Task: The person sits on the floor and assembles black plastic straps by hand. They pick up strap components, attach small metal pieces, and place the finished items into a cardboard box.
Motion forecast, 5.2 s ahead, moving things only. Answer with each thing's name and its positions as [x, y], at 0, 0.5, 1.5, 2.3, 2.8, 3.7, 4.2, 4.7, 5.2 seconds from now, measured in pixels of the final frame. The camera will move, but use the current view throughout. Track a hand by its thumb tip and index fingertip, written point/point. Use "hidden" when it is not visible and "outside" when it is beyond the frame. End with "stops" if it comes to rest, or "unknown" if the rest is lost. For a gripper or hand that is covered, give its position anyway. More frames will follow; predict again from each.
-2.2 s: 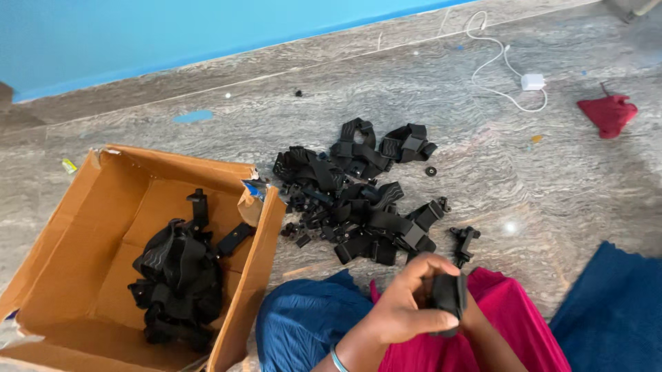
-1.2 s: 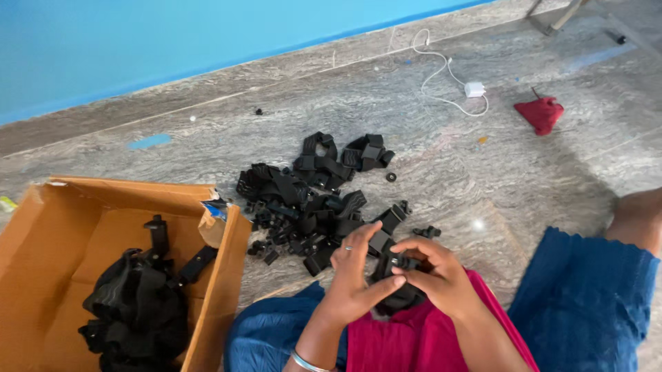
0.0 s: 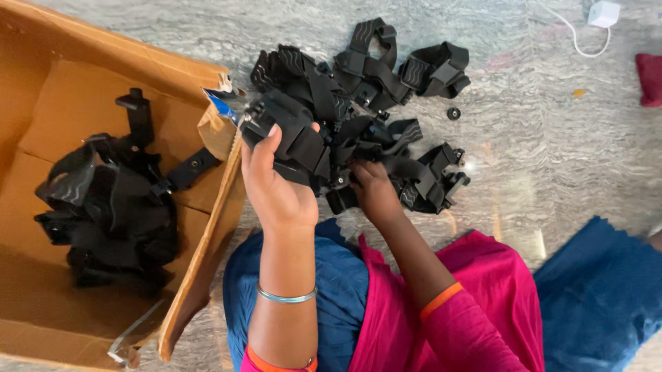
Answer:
black head strap with mounting plate: [287, 136] [351, 152] [481, 297] [480, 297] [467, 291] [454, 264] [404, 215] [424, 237] [301, 157]
small black mount adapter: hidden [431, 190] [515, 302] [515, 314] [496, 283] [488, 283] hidden hidden hidden
left hand: [273, 135]/[269, 113] [353, 147]/[343, 125] [496, 299]/[510, 299] [494, 304]/[508, 307] [479, 282]/[486, 267] [488, 283]/[476, 246] [400, 211]/[404, 187] [426, 218]/[433, 206] [291, 156]/[271, 147]
right hand: [354, 187]/[349, 164] [437, 184]/[434, 173] [498, 304]/[520, 293] [516, 313]/[537, 306] [499, 289]/[516, 274] [483, 287]/[495, 273] [441, 253]/[442, 234] [414, 261]/[424, 229] [426, 223]/[426, 204]

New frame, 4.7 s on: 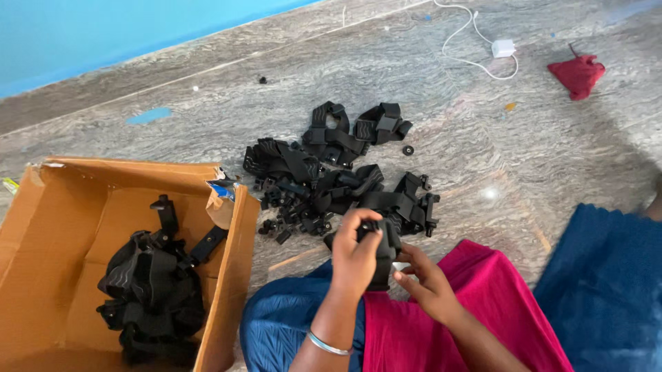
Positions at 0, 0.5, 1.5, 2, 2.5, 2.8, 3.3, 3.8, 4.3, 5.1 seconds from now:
black head strap with mounting plate: [379, 248] [263, 209] [221, 213] [245, 212] [418, 269] [416, 265] stops
small black mount adapter: hidden hidden hidden [323, 204] [451, 250] [449, 266] [450, 266] [442, 253] stops
left hand: [376, 232]/[377, 220] [255, 210]/[239, 208] [192, 226]/[181, 230] [233, 213]/[215, 208] [421, 259]/[413, 244] [423, 267]/[424, 254] [422, 262]/[416, 251] [424, 261]/[415, 243] [418, 257]/[410, 241] [412, 252]/[403, 246]
right hand: [395, 277]/[396, 246] [394, 240]/[390, 225] [318, 206]/[313, 199] [339, 215]/[336, 202] [458, 252]/[454, 235] [457, 273]/[458, 260] [449, 275]/[460, 262] [453, 262]/[451, 253] [447, 261]/[444, 252] [445, 254]/[445, 246]

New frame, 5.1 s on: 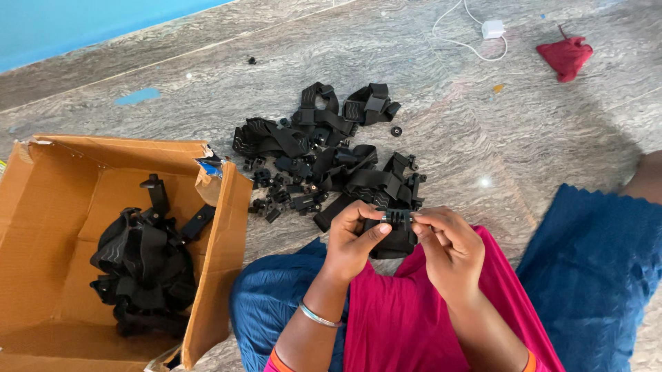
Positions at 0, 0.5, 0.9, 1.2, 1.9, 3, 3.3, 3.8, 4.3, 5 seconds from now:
black head strap with mounting plate: [391, 235] [390, 235] [387, 232] [386, 231] [383, 226] [380, 221] [357, 203] [315, 203] [347, 248] outside
small black mount adapter: [404, 217] [404, 217] [404, 217] [403, 217] [400, 214] [403, 216] [422, 211] [366, 195] stops
left hand: [388, 227]/[380, 220] [390, 229]/[381, 220] [391, 228]/[390, 207] [390, 226]/[391, 205] [390, 223]/[388, 202] [390, 218]/[387, 199] [360, 195]/[350, 179] [304, 189]/[294, 179] [316, 251]/[303, 225] unknown
right hand: [419, 226]/[417, 218] [417, 225]/[416, 217] [415, 222]/[418, 213] [414, 222]/[412, 214] [412, 223]/[411, 217] [410, 220]/[409, 227] [422, 209]/[419, 220] [497, 234]/[486, 229] outside outside

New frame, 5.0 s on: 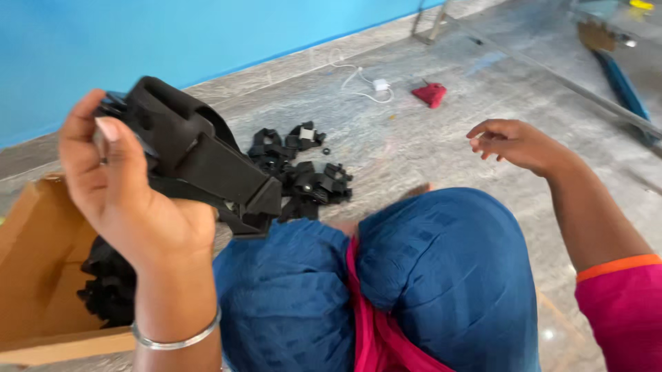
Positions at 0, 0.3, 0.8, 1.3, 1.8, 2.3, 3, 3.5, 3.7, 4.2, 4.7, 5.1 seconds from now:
black head strap with mounting plate: [191, 155] [149, 189] [200, 288] [233, 278] [238, 184] [218, 197] [235, 199] [230, 198] [232, 199] [212, 204] [210, 199] [226, 183]
left hand: [117, 134]/[112, 113] [67, 173]/[67, 156] [159, 303]/[157, 282] [192, 280]/[185, 265] [187, 191]/[186, 179] [193, 199]/[191, 192] [201, 196]/[202, 189] [199, 196]/[203, 190] [197, 196]/[200, 189] [170, 208]/[173, 197] [173, 202]/[175, 194] [206, 182]/[209, 176]
right hand: [473, 142]/[468, 139] [369, 132]/[359, 108] [345, 283]/[345, 287] [411, 169]/[420, 151] [336, 210]/[336, 191] [343, 219]/[350, 217] [369, 197]/[373, 201] [376, 194]/[378, 199] [384, 191]/[386, 195] [394, 190]/[395, 187] [290, 243]/[301, 243] [264, 173]/[263, 173]

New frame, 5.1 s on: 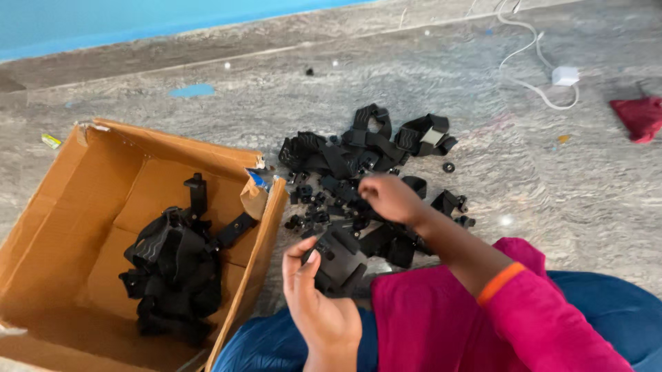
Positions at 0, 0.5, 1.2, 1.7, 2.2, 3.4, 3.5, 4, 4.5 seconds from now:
black head strap with mounting plate: [336, 260] [326, 243] [433, 255] [426, 249] [438, 272] [424, 276] [425, 276] [432, 270] [429, 271]
small black mount adapter: hidden [359, 166] [465, 239] [440, 240] [447, 253] [421, 248] [423, 254] [443, 267] [429, 250]
left hand: [310, 254]/[314, 239] [305, 246]/[303, 230] [428, 245]/[424, 231] [441, 250]/[431, 231] [449, 269]/[441, 243] [429, 264]/[415, 238] [431, 269]/[419, 242] [436, 277]/[446, 256] [431, 261]/[422, 243]
right hand: [363, 193]/[360, 190] [366, 171]/[358, 157] [472, 248]/[462, 220] [450, 253]/[444, 231] [458, 263]/[452, 247] [443, 262]/[436, 237] [449, 248]/[436, 240] [442, 247]/[441, 261] [440, 243]/[436, 251]

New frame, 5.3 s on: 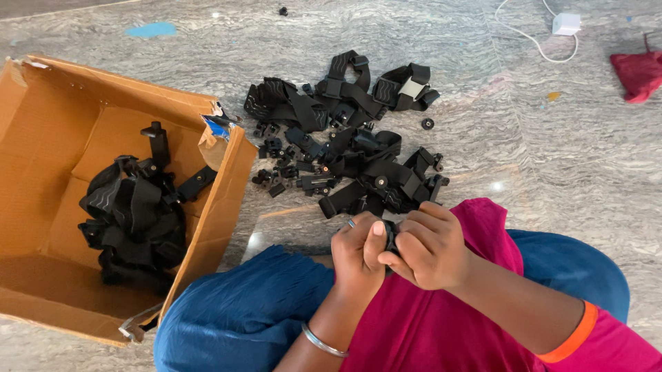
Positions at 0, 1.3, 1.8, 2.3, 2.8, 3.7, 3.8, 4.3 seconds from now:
black head strap with mounting plate: [389, 244] [359, 225] [362, 224] [361, 228] [362, 234] [362, 234] [363, 230] [359, 226]
black head strap with wavy grip lines: [282, 104] [288, 101] [309, 6] [310, 80] outside [358, 46] stops
left hand: [381, 221]/[382, 236] [416, 220]/[404, 214] [412, 222]/[408, 212] [411, 226]/[410, 216] [410, 233]/[409, 221] [426, 222]/[421, 219] [429, 217]/[424, 211] [416, 208]/[423, 202]
right hand: [375, 257]/[404, 246] [326, 117]/[325, 115] outside [333, 77]/[328, 72] outside [284, 132]/[275, 108] [279, 131]/[271, 118] [394, 127]/[388, 115]

